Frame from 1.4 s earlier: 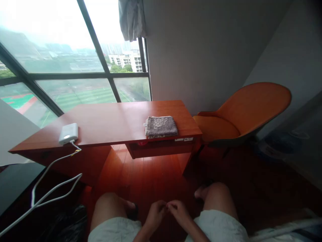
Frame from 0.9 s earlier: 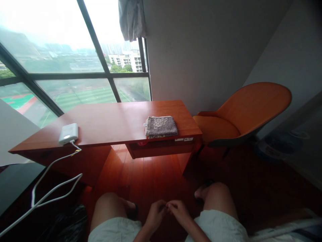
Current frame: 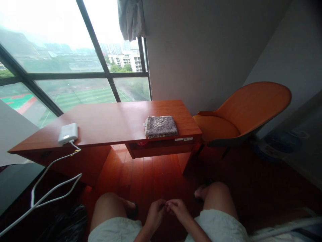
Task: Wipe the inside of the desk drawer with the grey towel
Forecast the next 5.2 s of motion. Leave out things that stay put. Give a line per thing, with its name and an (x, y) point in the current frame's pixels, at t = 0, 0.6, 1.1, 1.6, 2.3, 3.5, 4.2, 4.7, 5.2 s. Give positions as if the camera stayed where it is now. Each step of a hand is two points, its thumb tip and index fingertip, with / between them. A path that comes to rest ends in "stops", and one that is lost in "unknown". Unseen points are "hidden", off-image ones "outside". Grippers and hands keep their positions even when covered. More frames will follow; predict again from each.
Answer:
right hand: (168, 202)/(165, 206) (168, 202)/(166, 207) (168, 204)/(166, 207) (169, 207)/(169, 206) (169, 210)/(169, 209) (169, 203)/(169, 208) (169, 206)/(171, 206) (169, 209)/(167, 210) (167, 210)/(167, 211)

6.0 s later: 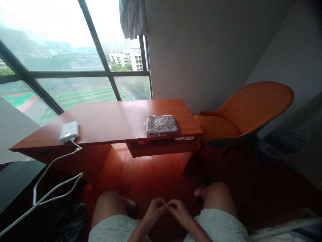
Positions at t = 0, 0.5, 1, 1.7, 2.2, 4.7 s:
wooden desk drawer: (163, 148) (163, 148) (163, 148) (163, 148) (163, 148) (168, 177)
left hand: (169, 205)/(167, 209) (169, 202)/(168, 209) (169, 202)/(168, 209) (169, 203)/(168, 209) (170, 190)/(170, 191) (166, 140)/(170, 126)
right hand: (167, 206)/(167, 210) (168, 203)/(167, 209) (168, 203)/(167, 211) (167, 204)/(167, 209) (170, 200)/(169, 205) (179, 209)/(182, 205)

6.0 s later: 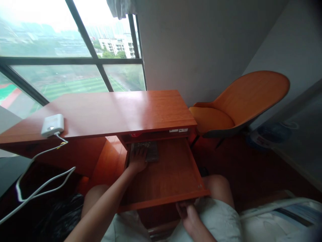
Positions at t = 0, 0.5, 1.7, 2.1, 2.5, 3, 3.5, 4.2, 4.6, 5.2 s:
grey towel: (145, 152) (152, 148) (176, 148) (161, 148) (147, 148) (172, 145) (152, 148) (164, 149) (174, 152) (145, 158)
left hand: (146, 162)/(148, 149) (159, 151)/(156, 141) (180, 155)/(184, 145) unknown
right hand: (181, 205)/(185, 202) (178, 204)/(182, 201) (180, 200)/(182, 197) (181, 200)/(183, 198) (180, 201)/(183, 199) (181, 198)/(182, 198) (179, 201)/(182, 198) (180, 199)/(182, 198) (180, 200)/(181, 198) (179, 203)/(182, 197)

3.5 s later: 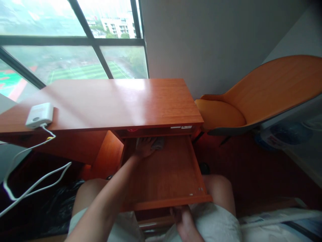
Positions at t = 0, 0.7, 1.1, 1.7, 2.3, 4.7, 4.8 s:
grey towel: (151, 143) (163, 146) (174, 150) (142, 154) (177, 162) (157, 151) (163, 158)
left hand: (155, 149)/(158, 138) (173, 153)/(169, 140) (181, 166)/(182, 150) (147, 170)/(150, 154) (180, 181)/(189, 172) (166, 167)/(167, 151) (172, 178)/(175, 160)

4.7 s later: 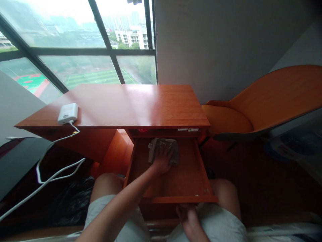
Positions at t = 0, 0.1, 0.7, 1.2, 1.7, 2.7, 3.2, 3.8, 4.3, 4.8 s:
grey towel: (164, 151) (170, 157) (181, 148) (171, 143) (150, 144) (156, 189) (199, 191) (161, 174) (184, 164) (180, 145)
left hand: (173, 166)/(174, 151) (178, 177)/(182, 160) (189, 161)/(191, 147) (177, 145)/(178, 138) (154, 148)/(157, 138) (154, 195)/(155, 196) (202, 207)/(202, 201) (155, 191)/(167, 177) (189, 183)/(194, 165) (187, 153)/(188, 140)
right hand: (182, 203)/(185, 201) (182, 203)/(185, 199) (188, 196)/(184, 194) (187, 194)/(184, 192) (182, 202)/(185, 198) (182, 205)/(185, 200) (184, 202)/(186, 202) (181, 205)/(184, 201) (182, 202)/(184, 198) (182, 199)/(184, 197)

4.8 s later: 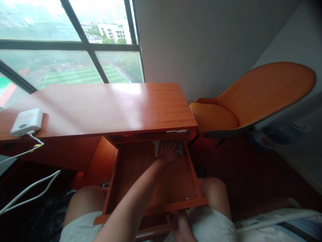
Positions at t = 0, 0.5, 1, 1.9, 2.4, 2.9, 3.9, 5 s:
grey towel: (169, 148) (144, 147) (137, 147) (137, 145) (138, 144) (163, 144) (177, 153) (175, 147)
left hand: (177, 156)/(177, 142) (150, 148)/(149, 140) (150, 141)/(146, 140) unknown
right hand: (172, 208)/(175, 204) (172, 207)/(175, 205) (171, 206)/(175, 201) (173, 200)/(175, 199) stops

